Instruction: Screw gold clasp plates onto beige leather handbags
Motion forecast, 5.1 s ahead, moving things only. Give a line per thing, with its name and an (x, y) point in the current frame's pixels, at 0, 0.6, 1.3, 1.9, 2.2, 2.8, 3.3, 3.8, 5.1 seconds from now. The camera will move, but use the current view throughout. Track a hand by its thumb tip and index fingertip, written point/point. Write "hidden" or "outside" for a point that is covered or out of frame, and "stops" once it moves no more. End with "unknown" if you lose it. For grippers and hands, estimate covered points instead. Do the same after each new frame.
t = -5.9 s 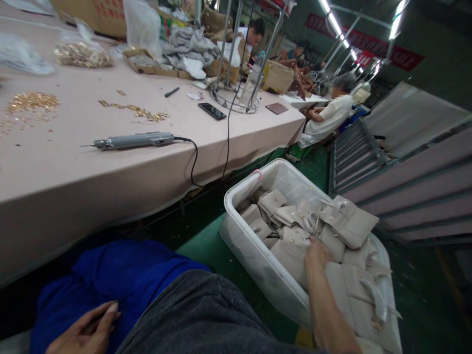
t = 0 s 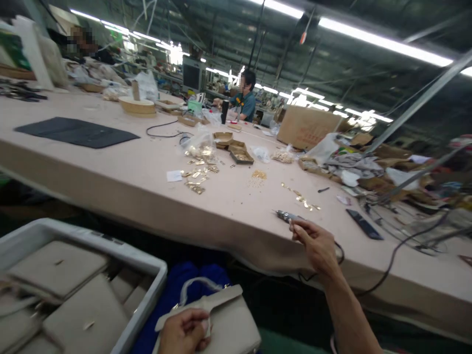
beige leather handbag: (220, 323) (212, 349) (204, 352) (204, 353) (204, 353) outside outside outside outside
gold clasp plate: (292, 227) (211, 327) (212, 324) (208, 335) (207, 338) (205, 326) (205, 312) (209, 311) (213, 313)
left hand: (215, 320)/(211, 318) (214, 324)/(214, 320) (212, 326)/(213, 316) (208, 333)/(203, 325) (208, 335)/(203, 327) (207, 326)/(207, 322) (205, 318)/(213, 315) (205, 315)/(213, 321) (210, 313)/(215, 326)
right hand: (293, 227)/(291, 223) (221, 313)/(211, 328) (214, 309)/(212, 311) (209, 322)/(204, 326) (209, 322)/(206, 320) (214, 333)/(202, 333) (211, 313)/(205, 317) (210, 311)/(207, 318) (213, 313)/(208, 319)

